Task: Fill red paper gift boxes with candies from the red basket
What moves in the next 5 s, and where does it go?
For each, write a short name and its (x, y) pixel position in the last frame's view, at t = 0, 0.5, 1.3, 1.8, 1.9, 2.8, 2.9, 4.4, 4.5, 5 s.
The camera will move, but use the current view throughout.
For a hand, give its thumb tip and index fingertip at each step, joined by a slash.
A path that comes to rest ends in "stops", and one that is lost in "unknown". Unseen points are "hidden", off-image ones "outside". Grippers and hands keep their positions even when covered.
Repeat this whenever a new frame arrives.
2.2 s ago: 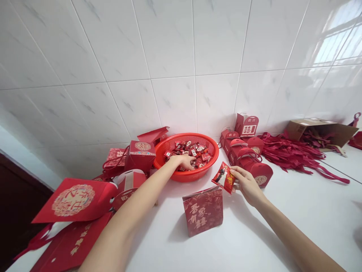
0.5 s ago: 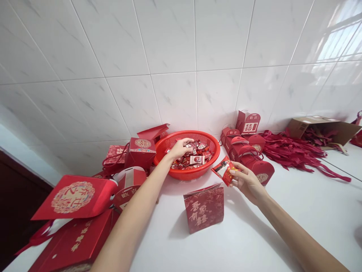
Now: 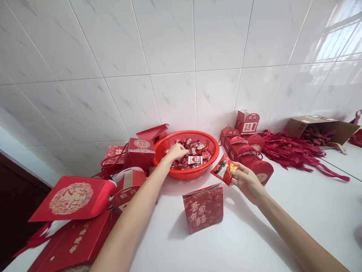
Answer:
white and red wrapped candy: (195, 159) (195, 159) (190, 153) (174, 140) (176, 141) (172, 143) stops
left hand: (187, 154)/(187, 156) (185, 172)/(183, 167) (189, 157)/(191, 156) (178, 138)/(176, 141) (179, 149)/(176, 151) (194, 162)/(194, 154) (193, 160)/(193, 153) (194, 162)/(189, 161) (194, 162)/(190, 161) (194, 155)/(191, 151)

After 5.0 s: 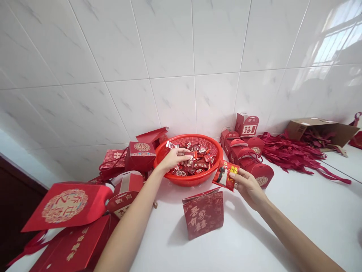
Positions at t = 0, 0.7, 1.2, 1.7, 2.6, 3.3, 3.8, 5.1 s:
floral red paper gift bag: (204, 214) (204, 214) (204, 214) (197, 197) (196, 190) (194, 203) (194, 203) (200, 201)
red and yellow snack packet: (226, 175) (202, 153) (214, 143) (219, 139) (206, 151) (200, 163) (198, 174) hidden
dark red wrapped candy: (189, 160) (190, 152) (204, 146) (208, 147) (198, 167) (192, 176) hidden hidden
left hand: (194, 158)/(191, 154) (190, 148)/(185, 153) (202, 176)/(198, 179) (187, 170)/(202, 173) (188, 178)/(200, 186) (192, 197)/(200, 184) (191, 198)/(192, 184) (192, 193)/(204, 177)
right hand: (229, 173)/(224, 166) (196, 145)/(195, 145) (205, 142)/(210, 138) (212, 142)/(215, 134) (201, 170)/(200, 154) (195, 178)/(195, 166) (196, 179)/(196, 173) (211, 183)/(215, 190)

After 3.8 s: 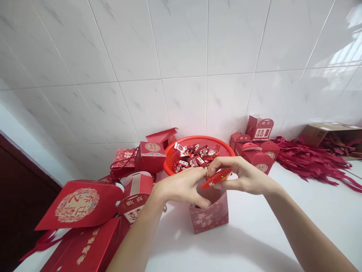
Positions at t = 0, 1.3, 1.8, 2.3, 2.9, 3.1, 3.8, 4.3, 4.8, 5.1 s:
floral red paper gift bag: (209, 210) (218, 208) (302, 152) (286, 164) (289, 164) stops
red gift box with round gold emblem: (150, 157) (150, 157) (150, 157) (150, 157) (153, 157) (156, 153) (207, 178) (208, 206) (208, 205) (210, 206)
left hand: (208, 205)/(208, 189) (210, 200)/(222, 182) (185, 158)/(188, 146) (150, 150)/(147, 140) (155, 148)/(138, 142) (159, 149)/(138, 134) (204, 200)/(212, 147) (217, 180)/(216, 195) (213, 194)/(201, 201) (187, 202)/(205, 199)
right hand: (214, 184)/(214, 178) (228, 188)/(234, 196) (314, 138)/(313, 140) (287, 143)/(290, 147) (228, 148)/(227, 148) (221, 149)/(220, 148) (219, 166)/(210, 151) (216, 175)/(227, 189) (216, 181)/(229, 189) (220, 182)/(222, 188)

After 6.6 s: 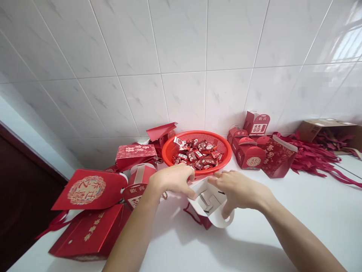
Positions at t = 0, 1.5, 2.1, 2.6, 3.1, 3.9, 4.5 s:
bright red wrapped candy: hidden hidden (195, 158) (191, 151) (195, 151) (198, 158) hidden
dark red candy packets with gold print: hidden hidden (202, 155) (204, 147) (205, 143) (210, 150) (211, 210)
left hand: (194, 199)/(188, 189) (197, 171)/(198, 177) (196, 164)/(199, 157) (197, 155)/(195, 152) (203, 154)/(201, 151) (206, 167)/(207, 159) (192, 167)/(196, 169)
right hand: (223, 214)/(211, 189) (202, 168)/(202, 164) (196, 162)/(196, 160) (198, 149)/(197, 148) (197, 143)/(198, 144) (203, 143)/(207, 148) (199, 166)/(201, 165)

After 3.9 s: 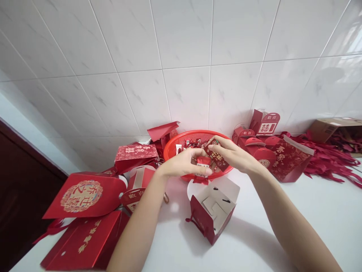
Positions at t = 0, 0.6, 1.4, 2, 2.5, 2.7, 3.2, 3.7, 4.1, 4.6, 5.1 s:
red gift box with round gold emblem: (213, 211) (213, 211) (213, 211) (213, 211) (213, 211) (213, 211) (213, 211) (212, 218) (223, 226) (228, 229) (225, 236)
dark red candy packets with gold print: (217, 155) (216, 219) (216, 219) (216, 219) (216, 219) (216, 219) hidden hidden hidden hidden hidden
dark red and white wrapped candy: hidden hidden (203, 163) (206, 151) (206, 149) (208, 150) (217, 214) hidden hidden hidden hidden
left hand: (212, 173)/(213, 163) (196, 170)/(200, 172) (198, 172)/(201, 167) (199, 165)/(202, 155) (201, 164)/(201, 157) (197, 161)/(200, 156) (201, 162)/(202, 161) (193, 201)/(191, 186) (207, 209)/(206, 200) (224, 223)/(224, 208) (212, 218)/(208, 213)
right hand: (209, 145)/(213, 151) (203, 169)/(205, 167) (199, 170)/(201, 169) (200, 150)/(199, 152) (201, 149)/(203, 152) (204, 153)/(208, 154) (228, 192)/(228, 182) (222, 225)/(224, 213) (237, 223)/(251, 224) (249, 238)/(236, 217) unknown

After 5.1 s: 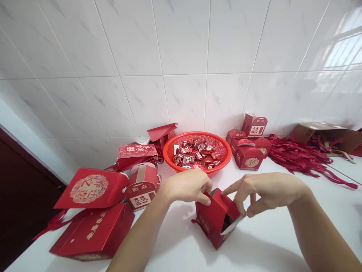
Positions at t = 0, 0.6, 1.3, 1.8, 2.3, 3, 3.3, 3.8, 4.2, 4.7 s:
red gift box with round gold emblem: (218, 218) (218, 220) (271, 197) (267, 155) stops
red double-happiness box with rope handles: (143, 186) (143, 186) (143, 186) (143, 186) (143, 186) (142, 183) (161, 192) (198, 207) (198, 206) (196, 205)
left hand: (208, 205)/(205, 201) (215, 215)/(205, 207) (218, 212)/(222, 201) (218, 222)/(222, 203) (222, 241)/(226, 223) (208, 220)/(219, 198) (191, 195)/(199, 196) (194, 199)/(191, 208) (193, 203)/(190, 196) (201, 170)/(206, 168)

